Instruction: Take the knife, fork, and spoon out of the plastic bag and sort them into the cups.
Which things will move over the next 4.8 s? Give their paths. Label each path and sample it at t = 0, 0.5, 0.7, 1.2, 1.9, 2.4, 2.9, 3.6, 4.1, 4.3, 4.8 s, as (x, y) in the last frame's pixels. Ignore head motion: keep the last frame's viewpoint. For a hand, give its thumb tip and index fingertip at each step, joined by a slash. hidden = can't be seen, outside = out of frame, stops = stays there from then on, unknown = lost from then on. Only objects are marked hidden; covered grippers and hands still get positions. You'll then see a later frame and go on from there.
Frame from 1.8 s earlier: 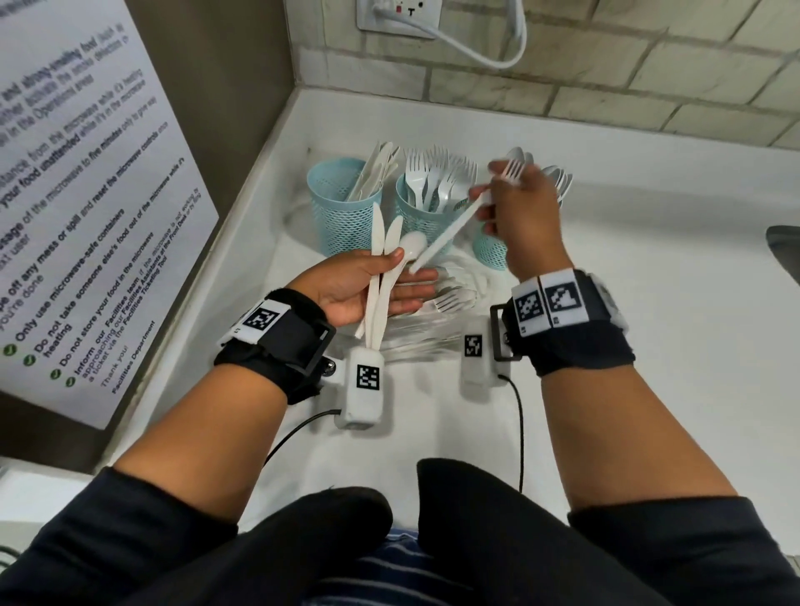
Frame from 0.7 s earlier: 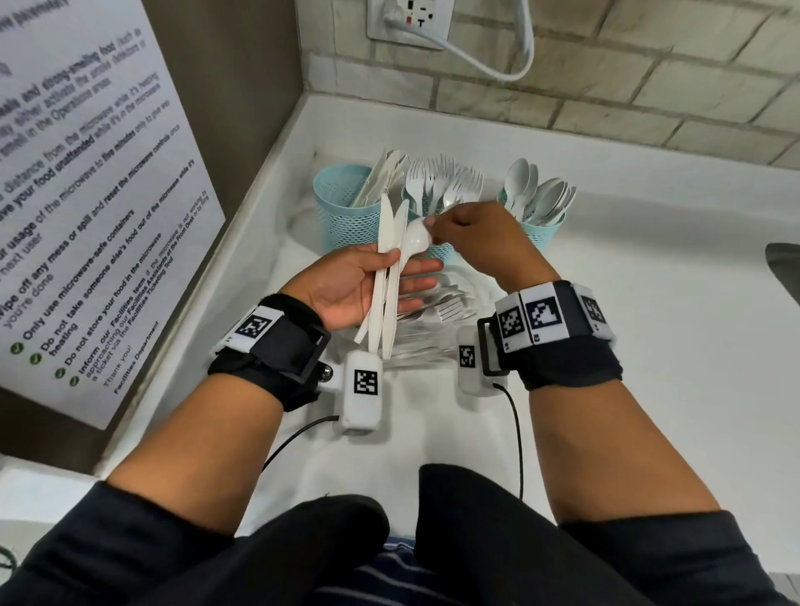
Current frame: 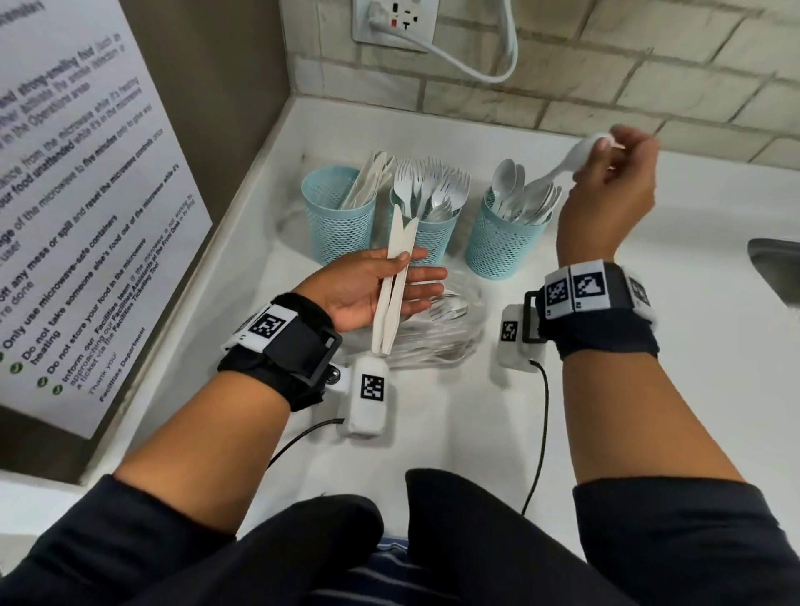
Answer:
pair of white plastic knives: (394, 280) (394, 276) (392, 275) (411, 139) (367, 184) hidden hidden hidden hidden hidden hidden
left hand: (411, 258)/(433, 252) (410, 272)/(436, 259) (409, 261)/(436, 255) (340, 241)/(359, 241) (381, 288)/(383, 281) (397, 311)/(397, 282) (405, 314)/(393, 291) (406, 312)/(398, 300) (408, 310)/(394, 301) (415, 313)/(405, 295) (415, 297)/(403, 298)
right hand: (614, 141)/(610, 133) (515, 160)/(510, 155) (418, 194)/(425, 191) (442, 96)/(458, 90) (404, 132)/(405, 124) (459, 283)/(438, 278) (464, 281)/(444, 268) (462, 284)/(447, 266) (471, 286)/(451, 274) (465, 285)/(450, 274) (475, 279)/(455, 274)

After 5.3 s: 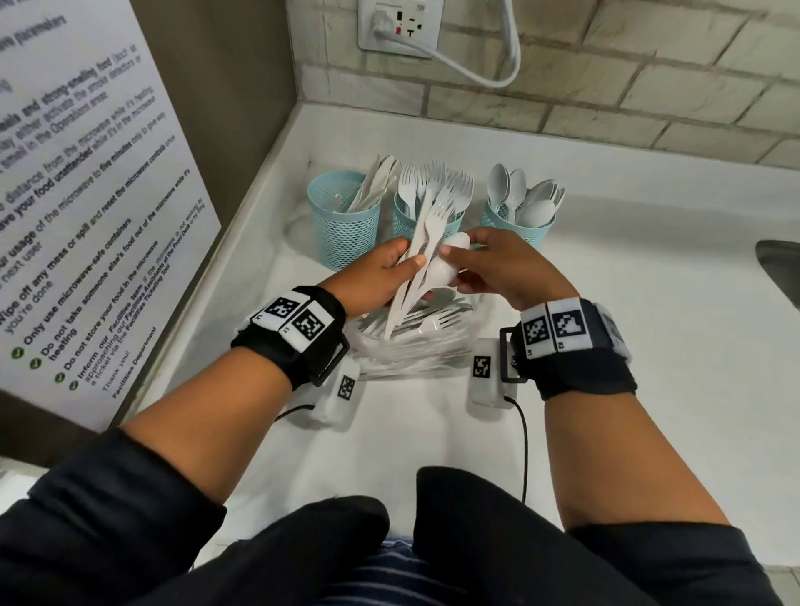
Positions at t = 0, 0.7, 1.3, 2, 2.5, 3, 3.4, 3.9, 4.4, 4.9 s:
white plastic spoon: (431, 277) (437, 284) (433, 273) (428, 269) (481, 234) (520, 203) hidden hidden hidden hidden
white plastic forks: (424, 244) (414, 250) (422, 244) (410, 238) (411, 231) (432, 234) (432, 230) (431, 232) (397, 223) (450, 187)
pair of white plastic spoons: hidden hidden hidden (392, 245) (407, 249) (420, 253) (418, 254) (420, 254) (379, 243) (376, 245)
white plastic knife: (406, 265) (399, 272) (404, 271) (393, 265) (389, 256) (404, 253) (401, 250) (395, 248) (353, 242) (350, 247)
left hand: (425, 256)/(437, 253) (413, 262)/(421, 259) (424, 259)/(423, 257) (425, 271)/(412, 247) (425, 257)/(419, 243) (436, 251)/(441, 250) (435, 242)/(445, 242) (428, 232)/(447, 234) (381, 224)/(399, 227) (382, 232)/(396, 236)
right hand: (438, 248)/(441, 247) (466, 245)/(469, 224) (465, 236)/(464, 217) (460, 243)/(457, 228) (526, 214)/(523, 186) (550, 182)/(537, 172) (474, 181)/(478, 183) (468, 205)/(463, 199) (426, 173)/(434, 187) (477, 146)/(471, 149)

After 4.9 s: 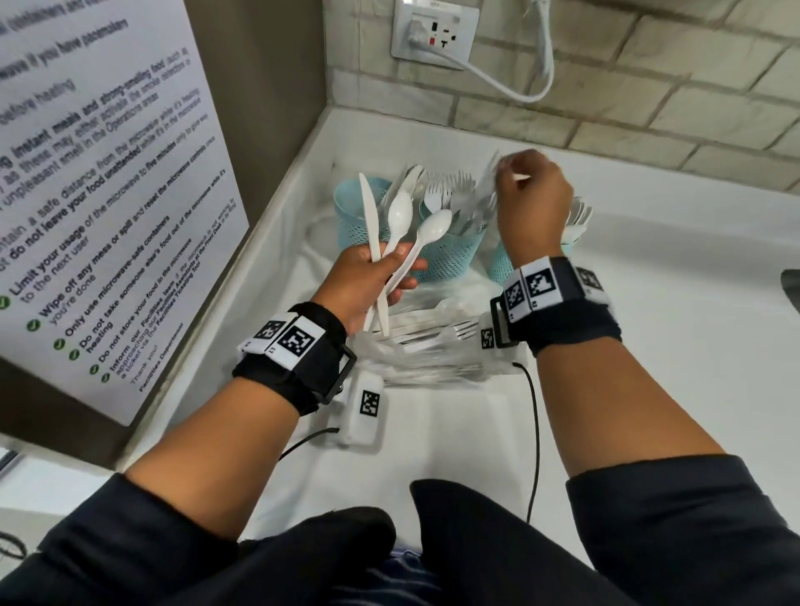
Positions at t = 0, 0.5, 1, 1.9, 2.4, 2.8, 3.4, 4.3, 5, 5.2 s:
pair of white plastic spoons: (401, 254) (403, 253) (425, 257) (533, 199) (540, 222) hidden hidden hidden hidden hidden
white plastic knife: (375, 254) (377, 248) (401, 245) (409, 246) (411, 259) (411, 255) (395, 191) hidden hidden hidden
left hand: (408, 242)/(422, 246) (401, 223)/(427, 245) (421, 225)/(440, 254) (429, 234)/(446, 263) (411, 244)/(440, 267) (410, 253)/(430, 261) (362, 316)/(380, 302) (421, 322)/(422, 310) (435, 318)/(416, 313) (434, 314)/(413, 321)
right hand: (508, 161)/(501, 163) (441, 222)/(442, 154) (450, 204)/(450, 221) (601, 141)/(593, 143) (552, 201)/(549, 205) (419, 207)/(425, 187) (426, 159)/(412, 146) (479, 309)/(466, 295) (489, 312)/(472, 281) (491, 312)/(477, 281)

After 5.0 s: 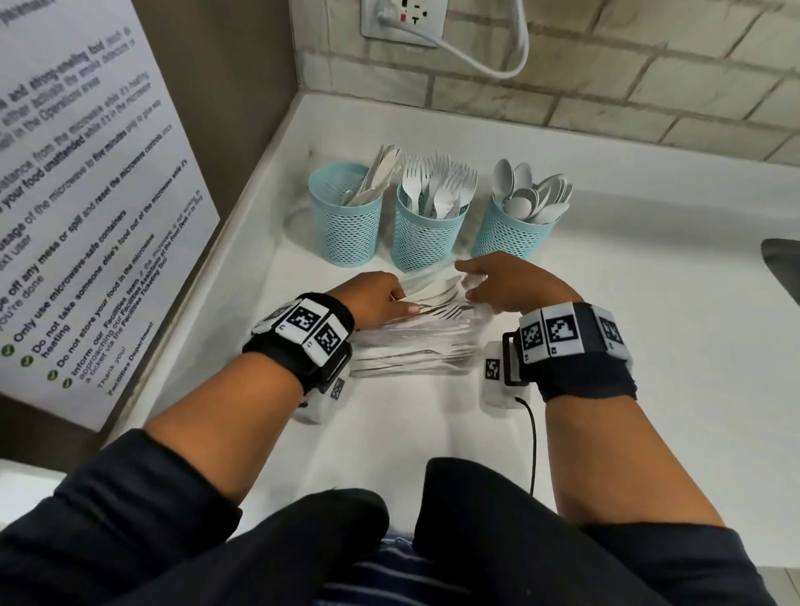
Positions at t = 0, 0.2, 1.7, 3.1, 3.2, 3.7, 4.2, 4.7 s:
white plastic knife: hidden hidden (439, 272) (369, 179) hidden hidden hidden hidden
bunch of white plastic spoons: (425, 295) (426, 290) (412, 268) (375, 275) (383, 273) (409, 263) (412, 260) (435, 253)
left hand: (418, 304)/(400, 300) (417, 301)/(397, 309) (422, 259)/(440, 260) (381, 273)/(390, 275) (388, 268)/(400, 272) (412, 248)/(426, 258) (417, 257)/(426, 252) (428, 240)/(448, 255)
right hand: (472, 295)/(455, 265) (474, 295)/(459, 264) (452, 232)/(461, 207) (387, 148)/(381, 130) (426, 136)/(431, 113) (418, 234)/(426, 235) (427, 225)/(429, 225) (438, 218)/(448, 198)

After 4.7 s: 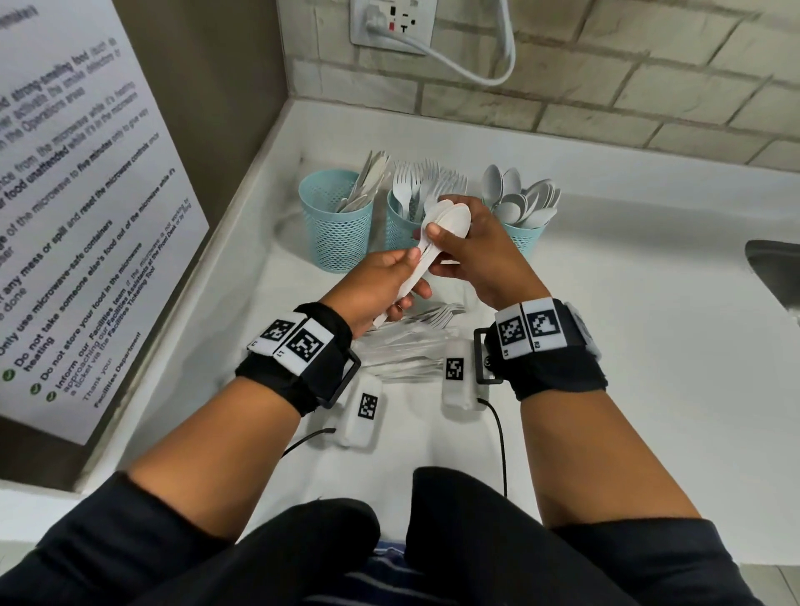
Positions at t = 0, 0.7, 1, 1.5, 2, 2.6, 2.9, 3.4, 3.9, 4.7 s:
bunch of white plastic spoons: (424, 259) (557, 164) (509, 198) (515, 203) (521, 208) hidden hidden hidden hidden hidden
bunch of white plastic knives: hidden hidden hidden hidden hidden hidden hidden hidden (430, 313) (412, 285)
bunch of white plastic forks: hidden (425, 317) (422, 318) (416, 318) (415, 314) (423, 310) (430, 311) (431, 315) (405, 295) (381, 273)
left hand: (418, 245)/(438, 260) (416, 321)/(408, 311) (414, 326)/(404, 315) (403, 334)/(402, 320) (405, 323)/(398, 317) (412, 317)/(399, 305) (426, 326)/(412, 320) (426, 336)/(410, 338) (424, 321)/(407, 321) (414, 269)/(426, 272)
right hand: (427, 224)/(437, 204) (589, 143)/(588, 112) (522, 184)/(514, 183) (488, 180)/(497, 162) (450, 269)/(455, 272) (464, 321)/(458, 287) (468, 326)/(463, 287) (472, 327)/(467, 285) (472, 325)/(463, 282) (430, 242)/(436, 222)

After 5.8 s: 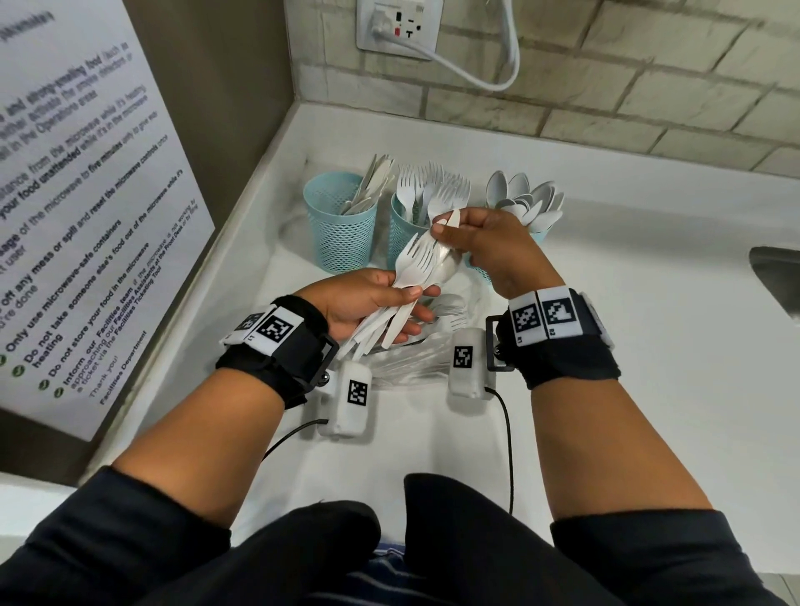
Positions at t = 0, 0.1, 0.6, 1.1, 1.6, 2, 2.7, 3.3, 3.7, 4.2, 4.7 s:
bunch of white plastic knives: (422, 277) (426, 272) (433, 253) (438, 117) (344, 195) (352, 200) stops
white plastic spoon: (415, 292) (411, 294) (388, 299) (372, 284) (366, 296) (380, 288) (413, 280) (553, 172) (516, 188) hidden hidden
bunch of white plastic forks: (391, 292) (388, 292) (376, 292) (347, 288) (344, 297) (356, 290) (386, 289) (394, 286) (395, 285) (400, 289) (407, 274)
left hand: (421, 291)/(440, 293) (418, 287)/(436, 291) (408, 287)/(421, 291) (378, 281)/(395, 282) (374, 289)/(388, 290) (385, 284)/(402, 283) (413, 266)/(431, 284) (406, 252)/(427, 278) (403, 230)/(429, 277) (414, 256)/(431, 272) (429, 251)/(433, 260)
right hand: (434, 229)/(433, 224) (441, 224)/(443, 220) (447, 214)/(449, 211) (463, 83)/(479, 79) (357, 171)/(343, 168) (420, 143)/(414, 137) (448, 224)/(441, 231) (612, 124)/(587, 133) (529, 152)/(525, 155) (513, 163)/(517, 148) (418, 237)/(443, 247)

